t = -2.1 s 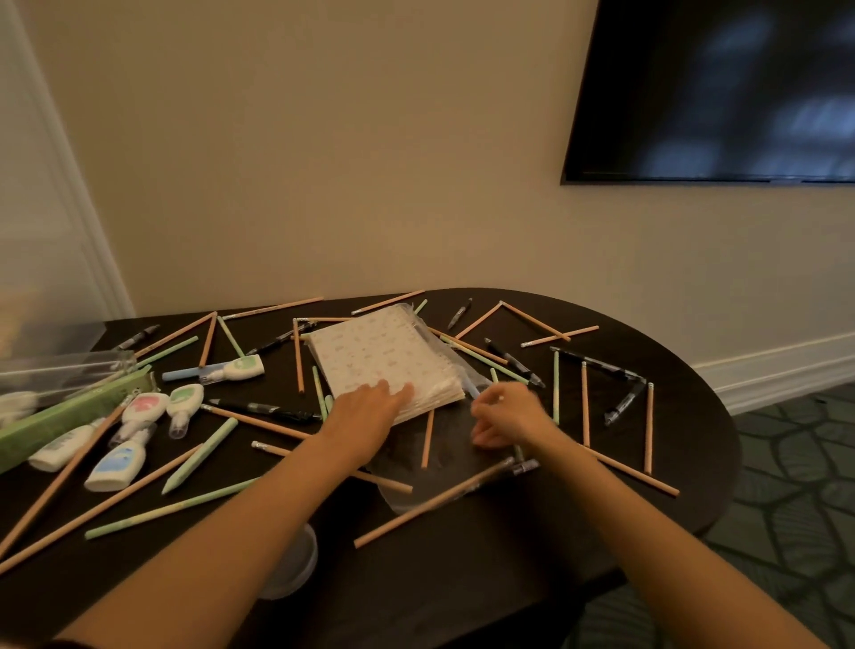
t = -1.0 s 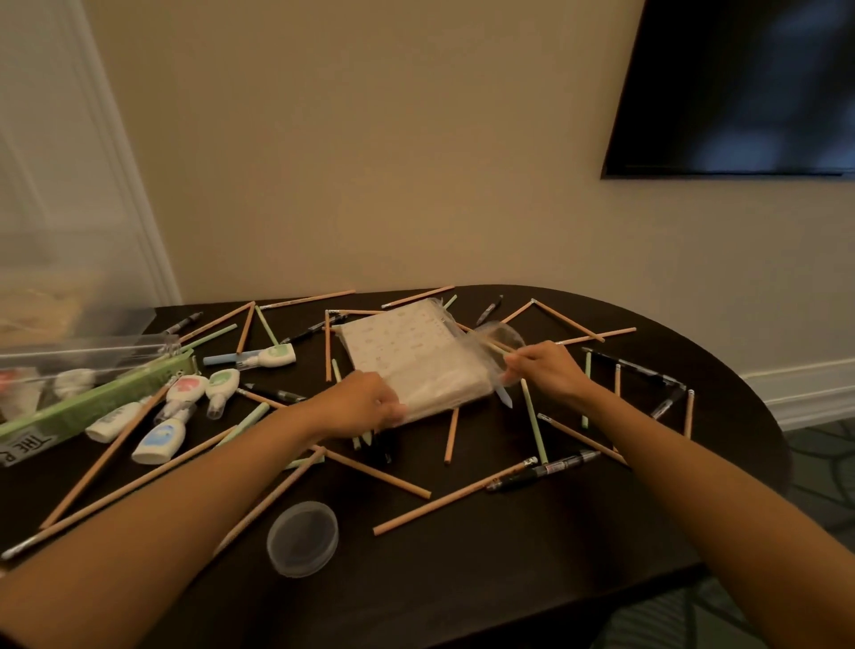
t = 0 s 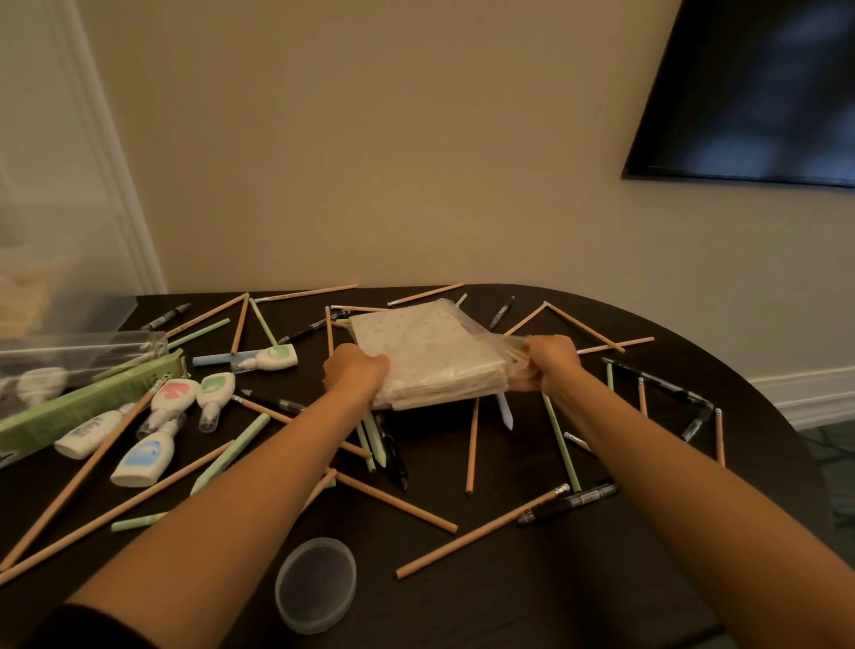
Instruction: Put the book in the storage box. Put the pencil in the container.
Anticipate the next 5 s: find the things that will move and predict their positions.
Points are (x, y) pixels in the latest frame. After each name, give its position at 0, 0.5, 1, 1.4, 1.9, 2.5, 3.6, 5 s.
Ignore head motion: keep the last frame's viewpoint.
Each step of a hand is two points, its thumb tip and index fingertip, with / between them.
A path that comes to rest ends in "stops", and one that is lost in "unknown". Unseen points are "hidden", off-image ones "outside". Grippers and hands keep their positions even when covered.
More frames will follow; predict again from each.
plastic-wrapped patterned book: (430, 353) (430, 342) (434, 298) (393, 258) (286, 172) outside outside hidden
left hand: (382, 357)/(374, 369) (394, 345)/(390, 354) (385, 298)/(389, 305) (357, 266)/(374, 274) (255, 171)/(208, 91) outside outside (459, 173)/(466, 178)
right hand: (526, 350)/(515, 351) (513, 358)/(514, 353) (513, 328)/(510, 313) (483, 232)/(444, 247) (342, 169)/(351, 174) (34, 75)/(35, 93) (17, 227)/(67, 273) (553, 226)/(544, 212)

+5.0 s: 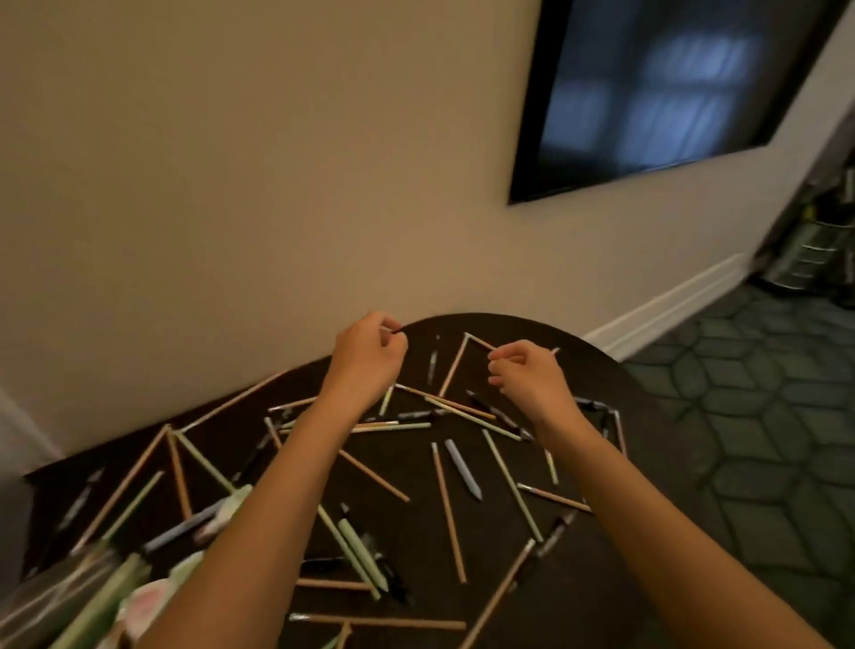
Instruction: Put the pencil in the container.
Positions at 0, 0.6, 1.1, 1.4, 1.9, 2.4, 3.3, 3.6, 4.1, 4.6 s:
left hand: (401, 331)/(406, 327) (803, 559)/(801, 553) outside outside outside outside outside outside outside outside
right hand: (492, 360)/(484, 354) outside outside outside outside outside outside outside outside outside

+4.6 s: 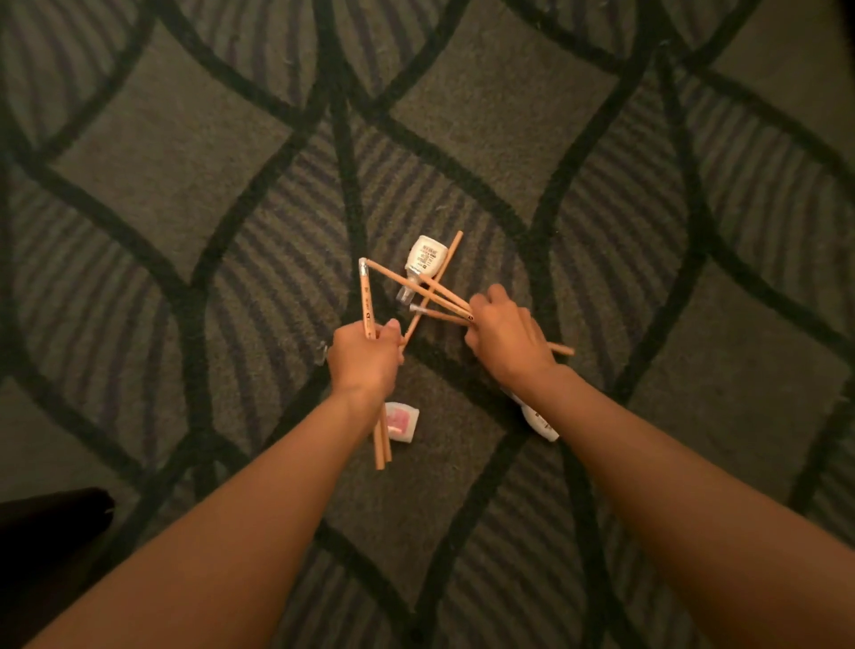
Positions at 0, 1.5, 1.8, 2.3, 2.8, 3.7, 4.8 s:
bunch of wooden pencils: (374, 359) (345, 361) (299, 385) (325, 366) (354, 358) (396, 386) (417, 398)
white correction fluid bottle with printed back: (425, 258) (425, 258) (425, 258) (425, 258) (415, 264) (488, 351) (490, 352)
white correction fluid bottle: (540, 423) (540, 423) (540, 423) (540, 423) (540, 423) (540, 423) (515, 408)
left hand: (392, 312)/(404, 334) (379, 307)/(379, 331) (303, 332)/(305, 345) (326, 310)/(327, 326) (358, 295)/(357, 314) (416, 320)/(408, 340) (438, 342)/(426, 351)
right hand: (469, 320)/(471, 308) (386, 292)/(378, 289) (360, 417)/(370, 384) (405, 292)/(408, 275) (436, 265)/(447, 242) (520, 365)/(532, 355) (479, 355)/(481, 323)

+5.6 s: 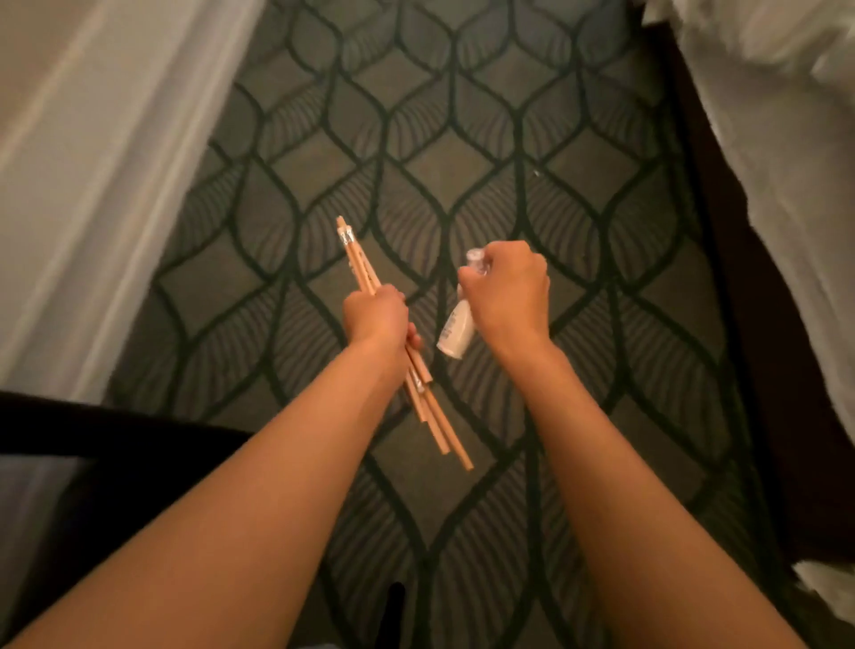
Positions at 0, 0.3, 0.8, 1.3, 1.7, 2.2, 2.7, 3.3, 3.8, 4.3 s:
bunch of wooden pencils: (398, 341) (223, 348) hidden hidden hidden hidden hidden hidden hidden hidden
white correction fluid bottle with printed back: (474, 260) (340, 333) hidden hidden hidden hidden hidden hidden hidden hidden
white correction fluid bottle: (456, 329) (307, 392) hidden hidden hidden hidden hidden hidden hidden hidden
left hand: (390, 297)/(400, 295) (164, 262)/(151, 226) unknown
right hand: (471, 260)/(476, 271) (318, 143)/(335, 143) unknown

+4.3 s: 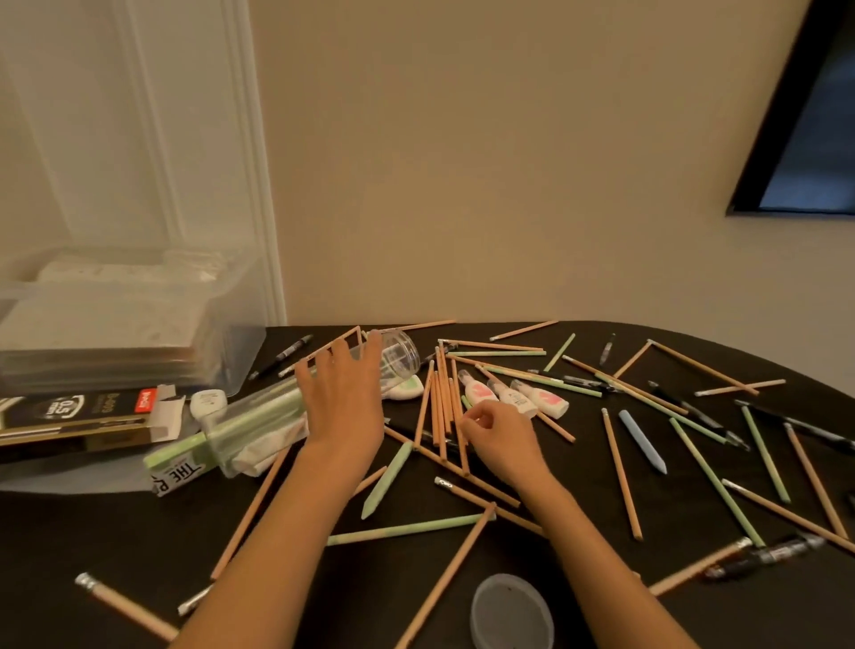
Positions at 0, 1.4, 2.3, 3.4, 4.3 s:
clear plastic tube container: (310, 404) (329, 425) (366, 426) (340, 410) (322, 422)
bunch of wooden pencils: (442, 401) (446, 395) (528, 379) (374, 399) (310, 444)
left hand: (365, 389)/(369, 317) (379, 416)/(389, 342) (413, 422)/(433, 350) (393, 386)/(383, 320) (374, 402)/(369, 337)
right hand: (456, 417)/(453, 416) (436, 395)/(448, 394) (495, 375)/(489, 366) (417, 346)/(410, 345) (422, 395)/(437, 393)

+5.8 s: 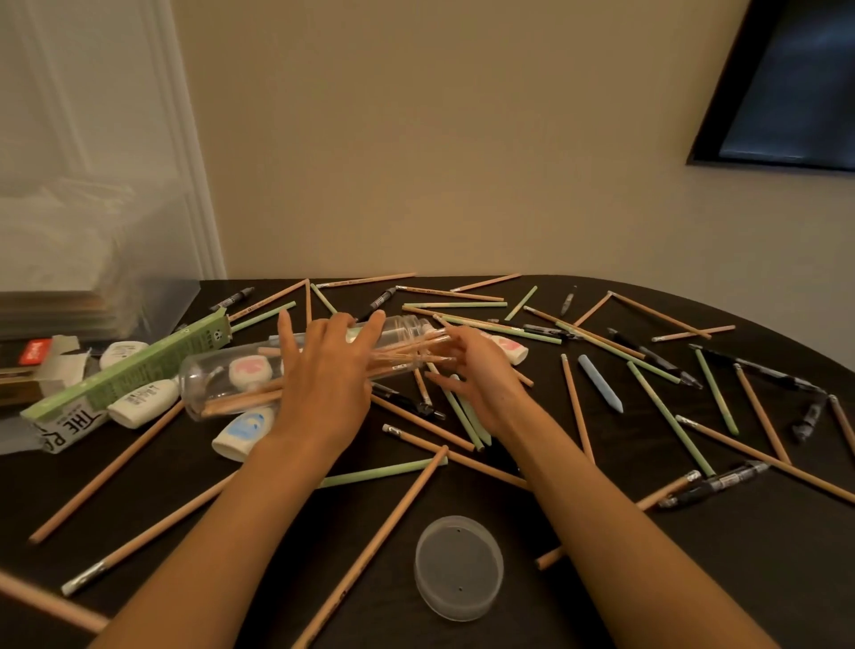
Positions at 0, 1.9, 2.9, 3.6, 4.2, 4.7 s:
clear plastic tube container: (307, 367) (330, 371) (368, 371) (358, 426) (382, 462) (494, 417)
bunch of wooden pencils: (294, 385) (320, 385) (355, 390) (352, 454) (377, 497) (487, 446)
wooden pencil: (628, 514) (628, 514) (628, 514) (628, 514) (611, 528) (795, 456)
wooden pencil: (577, 408) (577, 408) (568, 335) (411, 434) hidden hidden
wooden pencil: (583, 332) (614, 400) (559, 325) (392, 403) hidden hidden
left hand: (366, 362)/(378, 294) (389, 385)/(410, 313) (447, 380)/(479, 294) (458, 394)/(457, 289) (488, 434)/(487, 322) (580, 397)/(590, 293)
right hand: (440, 333)/(424, 331) (583, 327)/(576, 335) (634, 316)/(613, 302) (584, 307)/(497, 330) (612, 488)/(596, 466) (705, 372)/(692, 395)

